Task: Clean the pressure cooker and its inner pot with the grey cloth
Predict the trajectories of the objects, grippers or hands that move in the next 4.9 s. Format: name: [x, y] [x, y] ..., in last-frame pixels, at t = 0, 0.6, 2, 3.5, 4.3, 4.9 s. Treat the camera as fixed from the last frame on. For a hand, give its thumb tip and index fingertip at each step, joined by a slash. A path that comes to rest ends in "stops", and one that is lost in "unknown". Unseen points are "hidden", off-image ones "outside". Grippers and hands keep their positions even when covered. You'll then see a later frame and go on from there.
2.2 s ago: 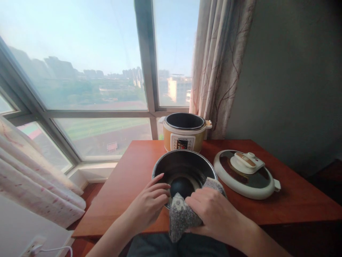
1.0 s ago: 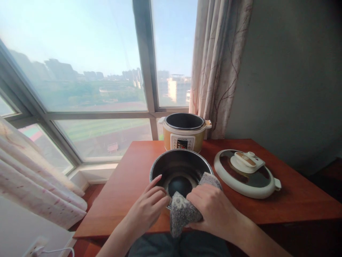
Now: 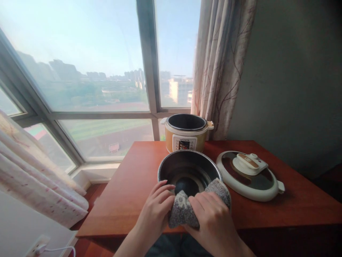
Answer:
grey cloth: [195, 205] [203, 197] [202, 199] [213, 191] [208, 184] [205, 175]
inner pot with dark lining: [190, 183] [186, 181] [183, 182] [186, 185] [181, 183] [183, 181]
left hand: [173, 204]/[181, 207] [159, 175]/[164, 183] [154, 189]/[161, 191] [166, 193]/[173, 206] [183, 181]/[191, 171] [204, 152]/[208, 164]
right hand: [181, 216]/[188, 207] [203, 208]/[201, 196] [202, 212]/[200, 199] [224, 190]/[212, 186] [221, 187]/[213, 190] [207, 156]/[207, 154]

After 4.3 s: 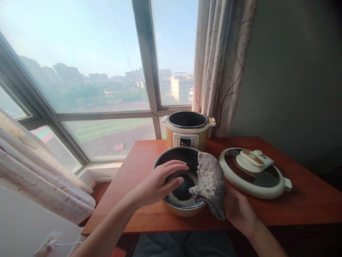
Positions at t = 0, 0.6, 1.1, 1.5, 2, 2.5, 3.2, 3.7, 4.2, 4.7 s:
grey cloth: [211, 182] [207, 173] [193, 174] [210, 177] [197, 170] [199, 174] [201, 179] [207, 172] [201, 197] [210, 180]
inner pot with dark lining: [182, 181] [184, 180] [184, 180] [184, 180] [183, 180] [185, 181] [187, 182] [187, 181] [190, 181] [191, 185]
left hand: [183, 180]/[191, 170] [205, 150]/[209, 162] [200, 174]/[204, 166] [207, 195]/[213, 183] [203, 165]/[205, 163] unknown
right hand: [224, 185]/[216, 188] [208, 154]/[208, 152] [208, 161]/[202, 148] [214, 169]/[209, 164] [216, 169]/[213, 161] [215, 167]/[215, 159] [216, 164]/[215, 159] [216, 164]/[215, 160] [214, 157]/[211, 155] [225, 186]/[220, 179]

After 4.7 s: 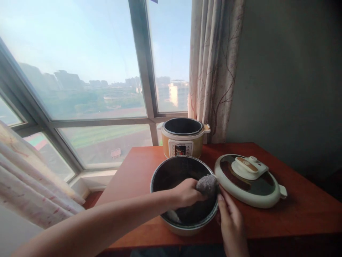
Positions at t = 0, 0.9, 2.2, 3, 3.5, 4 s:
grey cloth: [205, 189] [183, 208] [194, 203] [197, 182] [205, 199] hidden
inner pot with dark lining: [184, 195] [184, 190] [186, 187] [187, 188] [187, 188] [183, 189]
left hand: [206, 199]/[206, 199] [165, 203]/[172, 209] [177, 204]/[180, 208] [207, 182]/[203, 180] [188, 206]/[191, 209] unknown
right hand: [219, 196]/[214, 188] [212, 174]/[209, 168] [207, 162]/[205, 157] [214, 191]/[216, 181] [216, 182]/[214, 173] [211, 173]/[209, 166]

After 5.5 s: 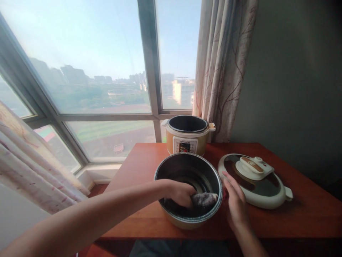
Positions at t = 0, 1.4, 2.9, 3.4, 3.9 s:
grey cloth: [203, 201] [200, 192] [194, 200] [196, 203] [198, 207]
left hand: [189, 212]/[195, 213] [189, 202]/[192, 202] [179, 200]/[187, 206] unknown
right hand: [225, 178]/[223, 172] [217, 170]/[218, 162] [215, 195]/[221, 182] [218, 189]/[221, 177] [221, 171]/[224, 162]

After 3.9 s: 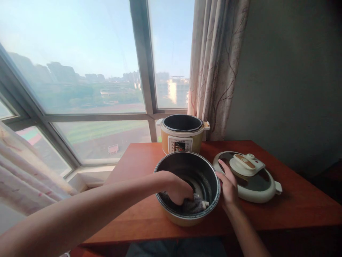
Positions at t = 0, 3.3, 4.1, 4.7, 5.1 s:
grey cloth: [193, 206] [197, 195] [197, 194] [197, 194] [196, 179]
left hand: [178, 200]/[184, 208] [183, 202]/[190, 204] unknown
right hand: [215, 170]/[218, 160] [211, 172]/[212, 164] [211, 171]/[214, 162] [214, 183]/[216, 175] [209, 187]/[211, 176]

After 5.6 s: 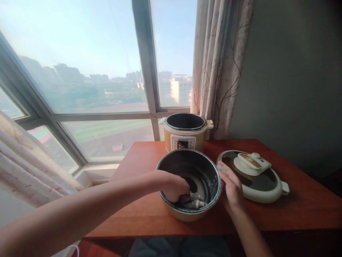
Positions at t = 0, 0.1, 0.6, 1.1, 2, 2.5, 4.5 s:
grey cloth: [190, 202] [193, 198] [202, 184] [197, 201] [199, 184] [199, 203] [204, 190]
right hand: [219, 170]/[219, 162] [217, 169]/[218, 162] [218, 169]/[218, 162] [215, 165]/[217, 158] [218, 185]/[218, 174] [220, 172]/[222, 163] [215, 172]/[216, 163]

